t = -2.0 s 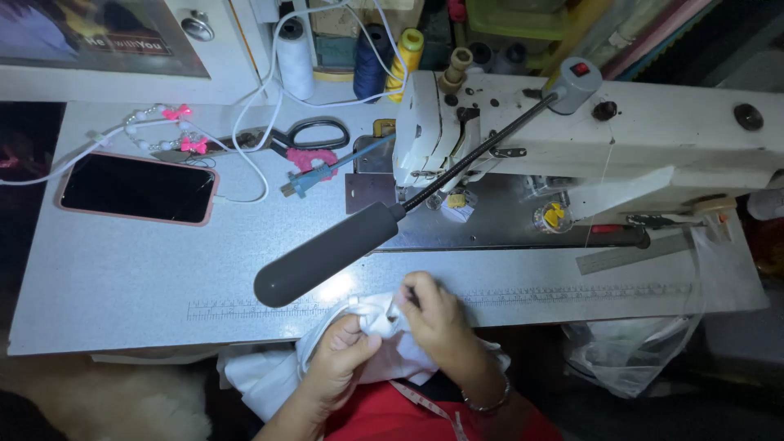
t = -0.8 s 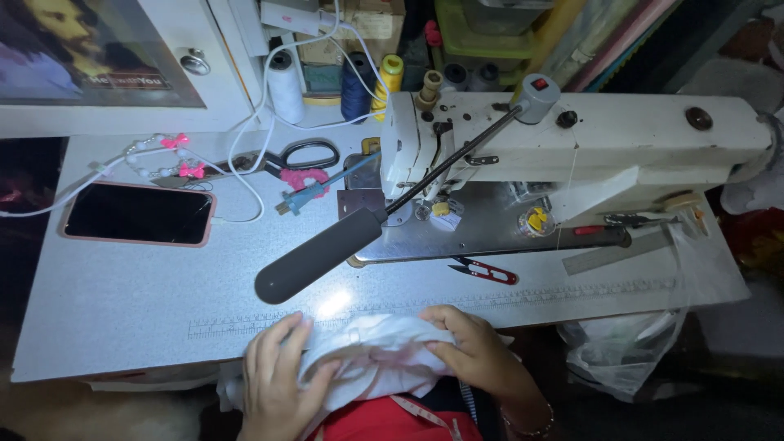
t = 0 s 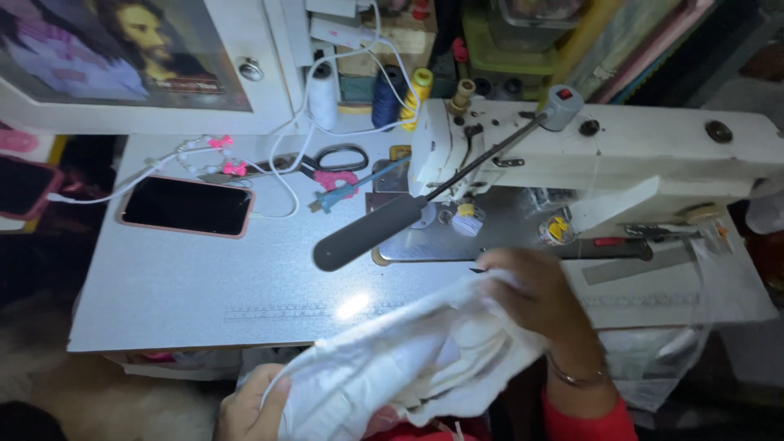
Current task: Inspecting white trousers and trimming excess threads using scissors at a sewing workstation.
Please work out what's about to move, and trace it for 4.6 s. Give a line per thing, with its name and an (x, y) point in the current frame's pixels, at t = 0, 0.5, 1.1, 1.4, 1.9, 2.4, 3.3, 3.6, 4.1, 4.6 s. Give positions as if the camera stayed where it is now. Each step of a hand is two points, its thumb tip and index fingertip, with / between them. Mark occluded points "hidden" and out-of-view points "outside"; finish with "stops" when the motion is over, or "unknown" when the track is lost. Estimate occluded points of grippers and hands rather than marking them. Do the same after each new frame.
white trousers: (398, 361) (368, 341) (362, 335) (365, 337) (367, 342) (376, 340) stops
large scissors with pink and black handles: (298, 167) (298, 167) (299, 164) (304, 147) (358, 175) (457, 336) (457, 353) (457, 353) (445, 377) (429, 388)
left hand: (281, 380)/(295, 387) (296, 314)/(296, 300) (339, 319)/(326, 287) (337, 321)/(326, 307) (331, 325)/(326, 325) (315, 290)/(324, 282) (343, 295)/(350, 293) (359, 293)/(340, 295) (343, 295)/(366, 296) (357, 307)/(357, 281)
right hand: (486, 280)/(484, 267) (411, 258)/(404, 256) (348, 175)/(336, 175) (358, 151)/(349, 155) (383, 209)/(375, 204) (507, 388)/(510, 367) (462, 403)/(496, 394) (482, 408)/(484, 398) (449, 427)/(475, 427) (432, 440)/(458, 436)

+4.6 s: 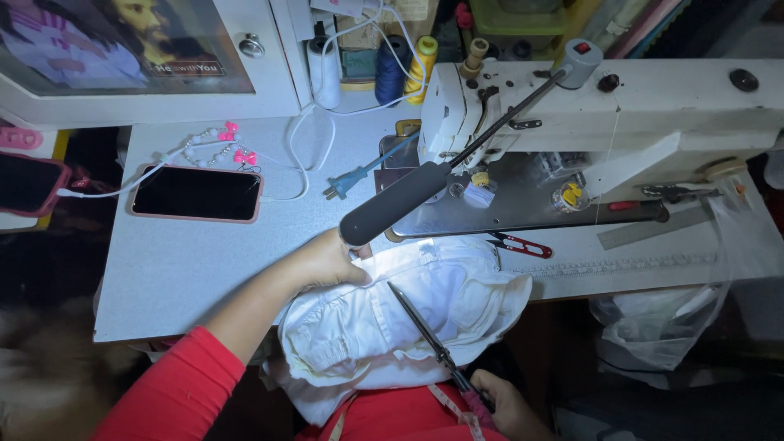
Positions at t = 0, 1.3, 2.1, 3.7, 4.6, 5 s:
large scissors with pink and black handles: (446, 360) (417, 351) (403, 343) stops
left hand: (370, 285)/(368, 259) (378, 290)/(372, 261) (369, 295)/(375, 240) (353, 377)/(351, 363) outside/(381, 424) (371, 269)/(361, 264)
right hand: (451, 410)/(477, 405) (429, 407)/(429, 394) (402, 393)/(408, 379) stops

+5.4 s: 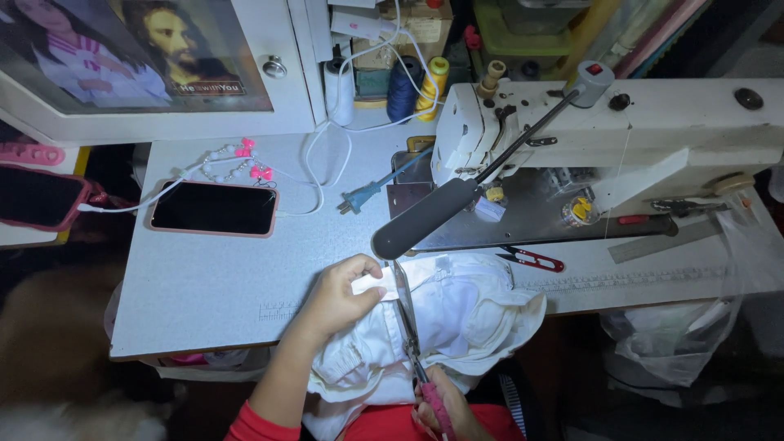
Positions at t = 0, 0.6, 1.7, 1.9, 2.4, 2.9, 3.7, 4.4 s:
large scissors with pink and black handles: (415, 355) (411, 357) (419, 350) (420, 354) (418, 353) (419, 353) (417, 338) (541, 315)
left hand: (380, 289)/(378, 281) (384, 280)/(380, 259) (397, 297)/(394, 277) (396, 297)/(392, 278) (395, 294)/(390, 277) (396, 294)/(391, 277) (394, 293)/(391, 276) (397, 306)/(392, 261)
right hand: (420, 407)/(418, 392) (417, 397)/(406, 395) (426, 372)/(426, 388) (423, 388)/(424, 395) (424, 402)/(414, 393) (418, 402)/(415, 398) (417, 381)/(405, 373) (531, 371)/(560, 368)

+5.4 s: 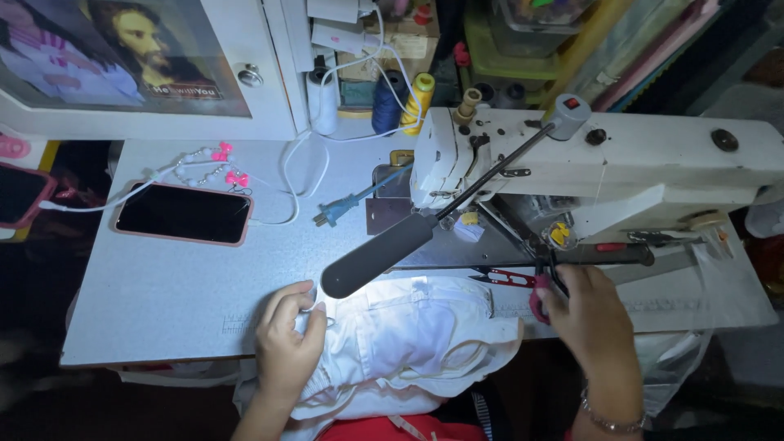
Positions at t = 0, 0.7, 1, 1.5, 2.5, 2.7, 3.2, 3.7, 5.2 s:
white trousers: (386, 343) (382, 345) (385, 346) (386, 343) (401, 346) (403, 343) (404, 342) (404, 343) (394, 343)
large scissors with pink and black handles: (539, 257) (547, 272) stops
small white paper packet: (468, 230) (468, 230) (468, 230) (468, 230) (468, 230) (468, 230) (468, 230) (466, 239) (445, 231)
left hand: (317, 307)/(313, 313) (296, 307)/(315, 303) (352, 310)/(354, 284) (370, 309)/(369, 283) (394, 291)/(393, 297) (389, 292)/(392, 298) (390, 293)/(394, 295) (391, 290)/(394, 293) (392, 289)/(392, 280)
right hand: (538, 296)/(554, 274) (408, 299)/(406, 303) (392, 312)/(393, 309) (411, 309)/(411, 311) (494, 236)/(490, 222) (488, 241)/(477, 225) (482, 228)/(478, 217) (502, 253)/(489, 246) (436, 274)/(433, 260)

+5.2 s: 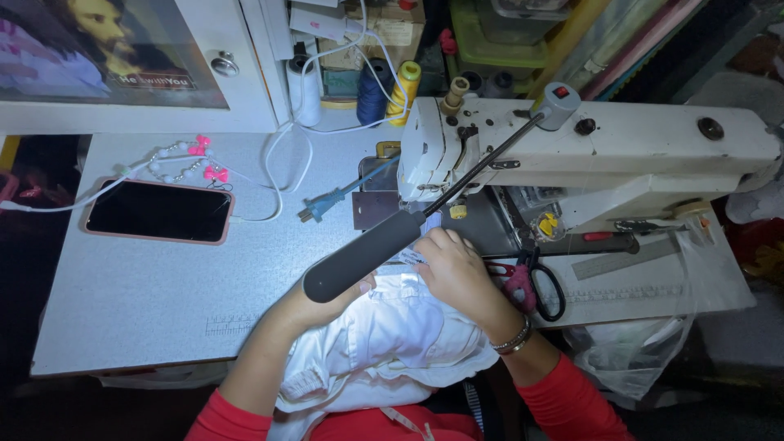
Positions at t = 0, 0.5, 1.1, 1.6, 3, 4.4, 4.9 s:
white trousers: (380, 339) (379, 341) (375, 342) (367, 340) (359, 339) (375, 339) (380, 337)
small razor blade: (416, 257) (424, 252) (428, 301) hidden hidden hidden (431, 299)
left hand: (377, 284)/(376, 275) (374, 293)/(374, 277) (368, 293)/(371, 280) (373, 288)/(370, 295) (390, 274)/(385, 279) (381, 285)/(390, 276) (377, 281)/(379, 289)
right hand: (421, 267)/(419, 253) (433, 260)/(427, 247) (427, 308)/(427, 299) (410, 315)/(410, 302) (400, 302)/(405, 282) (407, 301)/(407, 292) (424, 303)/(422, 295)

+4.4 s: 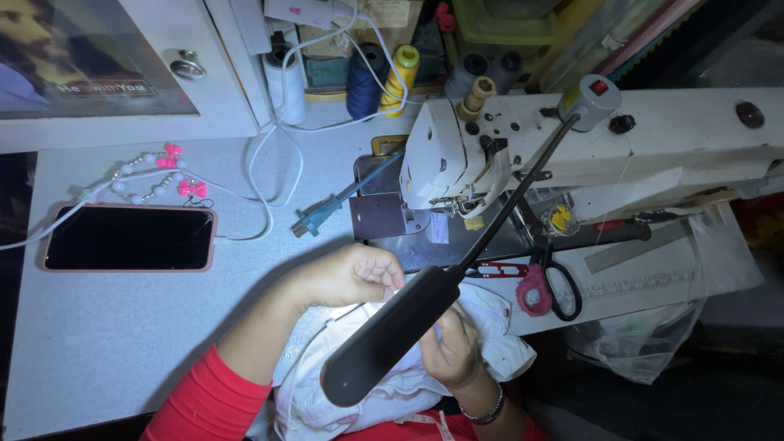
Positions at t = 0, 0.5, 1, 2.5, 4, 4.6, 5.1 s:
left hand: (392, 299)/(402, 290) (388, 298)/(393, 307) (388, 316)/(406, 306) (386, 315)/(417, 306) (394, 315)/(418, 302) (390, 313)/(406, 306) (396, 324)/(386, 318)
right hand: (424, 318)/(423, 308) (441, 317)/(437, 307) (428, 321)/(420, 329) (432, 310)/(420, 306) (430, 308)/(418, 305) (440, 319)/(440, 317) (436, 333)/(434, 331)

